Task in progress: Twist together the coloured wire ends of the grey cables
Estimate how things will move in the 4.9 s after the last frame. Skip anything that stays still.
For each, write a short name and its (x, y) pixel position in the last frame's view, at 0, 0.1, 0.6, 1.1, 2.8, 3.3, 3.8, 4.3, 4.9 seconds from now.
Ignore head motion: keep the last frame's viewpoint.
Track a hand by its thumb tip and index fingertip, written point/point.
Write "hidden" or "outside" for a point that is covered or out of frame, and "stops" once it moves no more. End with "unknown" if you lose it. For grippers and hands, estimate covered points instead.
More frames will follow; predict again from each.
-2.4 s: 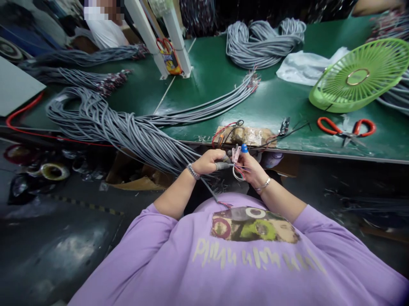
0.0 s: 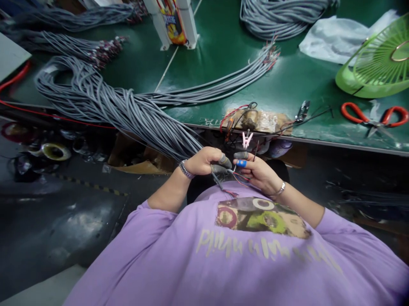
grey cables with coloured wire ends: (225, 171) (224, 171) (233, 151) (234, 153) (206, 148) hidden hidden hidden hidden
small bunch of grey cables with coloured wire ends: (247, 74) (247, 74) (247, 74) (247, 74) (247, 74) (247, 74) (241, 55) outside (282, 158)
thin black wire lead: (256, 150) (258, 150) hidden hidden (299, 122) (296, 120) (295, 119) (294, 120) (293, 124)
left hand: (227, 173)/(229, 169) (227, 173)/(228, 170) (236, 153)/(238, 149) (236, 154)/(239, 151) (213, 146)/(214, 147) (223, 104)/(219, 93) (210, 67)/(206, 69) (177, 13)/(195, 52) (249, 157)/(253, 158)
right hand: (235, 164)/(236, 159) (237, 160)/(241, 157) (250, 131)/(246, 143) (247, 125)/(243, 139) (336, 98)/(305, 106) (313, 102)/(296, 111) (302, 107)/(294, 114) (299, 110)/(294, 112) (299, 110)/(295, 112)

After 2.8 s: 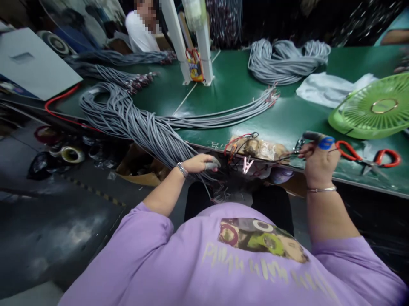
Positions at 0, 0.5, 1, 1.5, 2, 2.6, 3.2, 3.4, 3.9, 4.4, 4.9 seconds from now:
small bunch of grey cables with coloured wire ends: (249, 108) (249, 108) (245, 97) (171, 43) (276, 185) (210, 182) (229, 184) (229, 185) (226, 183) (229, 179) (222, 180)
thin black wire lead: (295, 153) (294, 150) (292, 150) (292, 150) (291, 154) (291, 153) (271, 169) (270, 171) (269, 177) (277, 181) (276, 180)
left hand: (216, 166)/(217, 167) (229, 131)/(226, 121) (220, 103)/(217, 104) (200, 71)/(210, 93) (248, 181)/(251, 182) (215, 182)/(221, 191) (238, 187)/(230, 192) (240, 191)/(231, 191) (219, 172)/(227, 188) (238, 177)/(230, 183) (230, 177)/(225, 178)
right hand: (325, 138)/(301, 140) (307, 137)/(294, 143) (298, 141)/(292, 146) (296, 142)/(292, 143) (296, 142)/(293, 144) (293, 147)/(290, 145) (238, 190)/(246, 182) (239, 182)/(246, 179) (246, 177)/(248, 177) (255, 174)/(257, 176) (236, 195)/(236, 193)

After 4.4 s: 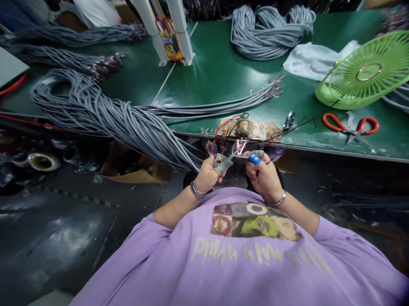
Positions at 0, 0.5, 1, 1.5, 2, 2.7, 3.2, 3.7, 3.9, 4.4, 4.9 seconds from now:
small bunch of grey cables with coloured wire ends: (223, 164) (217, 166) (221, 173) (202, 164) (200, 165) (216, 181) (216, 175) (225, 158) (226, 157) (228, 158) (230, 161)
left hand: (233, 160)/(225, 168) (224, 163)/(219, 164) (233, 180)/(229, 174) (200, 165)/(203, 168) (200, 165)/(204, 169) (220, 186)/(219, 183) (221, 181)/(218, 177) (233, 158)/(231, 157) (235, 154)/(231, 156) (237, 158)/(233, 159) (241, 163)/(233, 164)
right hand: (250, 155)/(251, 157) (232, 179)/(232, 177) (239, 179)/(244, 162) (250, 159)/(255, 167) (207, 169)/(205, 156) (224, 161)/(233, 168) (246, 170)/(246, 178) (243, 144)/(242, 154) (239, 140)/(242, 150) (241, 134)/(240, 147) (243, 131)/(239, 146)

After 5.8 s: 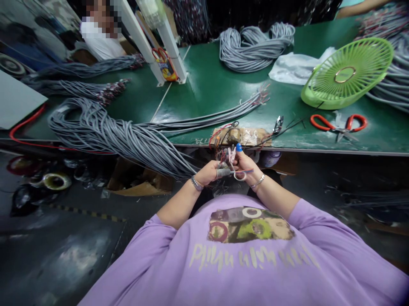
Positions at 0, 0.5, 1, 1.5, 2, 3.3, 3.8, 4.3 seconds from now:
small bunch of grey cables with coloured wire ends: (224, 170) (204, 177) (210, 182) (215, 189) (222, 168) (216, 185) (215, 180) (217, 180)
left hand: (234, 172)/(225, 175) (205, 177)/(206, 179) (214, 181)/(213, 185) (221, 192)/(221, 192) (228, 167)/(229, 166) (221, 185)/(220, 186) (220, 177)/(221, 184) (220, 182)/(223, 184)
right hand: (236, 140)/(232, 157) (233, 170)/(232, 174) (227, 180)/(225, 172) (242, 164)/(246, 162) (234, 143)/(233, 155) (238, 164)/(237, 167) (224, 179)/(228, 179) (233, 169)/(237, 172)

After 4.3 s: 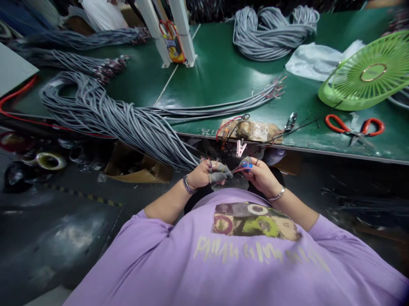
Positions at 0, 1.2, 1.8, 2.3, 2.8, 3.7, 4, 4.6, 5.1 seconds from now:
small bunch of grey cables with coloured wire ends: (223, 174) (222, 169) (214, 168) (222, 181) (226, 167) (231, 166) (230, 169) (218, 175) (205, 168)
left hand: (228, 177)/(229, 178) (227, 172)/(225, 169) (217, 166)/(216, 174) (225, 189)/(222, 184) (225, 171)/(229, 163) (229, 169)/(231, 162) (231, 174)/(231, 167) (221, 177)/(220, 174) (210, 164)/(212, 168)
right hand: (242, 164)/(244, 168) (234, 163)/(235, 168) (227, 173)/(226, 159) (231, 175)/(243, 179) (251, 141)/(247, 157) (244, 133)/(239, 147) (249, 135)/(241, 150) (249, 143)/(244, 156) (246, 147)/(245, 158)

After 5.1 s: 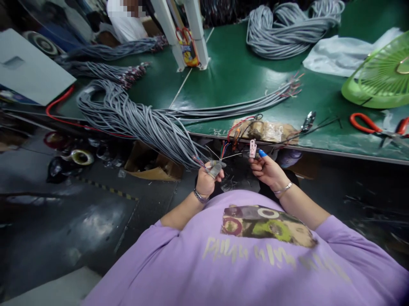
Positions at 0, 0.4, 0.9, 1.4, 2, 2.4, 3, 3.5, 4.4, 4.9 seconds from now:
small bunch of grey cables with coloured wire ends: (216, 167) (223, 168) (233, 169) (235, 171) (209, 159) (212, 170) (229, 180) (242, 164) (243, 165) (236, 182)
left hand: (221, 164)/(223, 168) (232, 167)/(236, 161) (244, 174)/(244, 162) (242, 172)/(238, 168) (210, 154)/(213, 159) (212, 170)/(217, 170) (230, 183)/(231, 181) (249, 163)/(248, 163) (250, 166)/(247, 166) (242, 183)/(241, 184)
right hand: (258, 147)/(256, 159) (260, 151)/(258, 159) (242, 175)/(239, 166) (244, 169)/(252, 175) (229, 190)/(226, 187) (224, 169)/(217, 156) (264, 156)/(267, 167) (256, 141)/(254, 155) (256, 136)/(246, 148) (262, 144)/(252, 157)

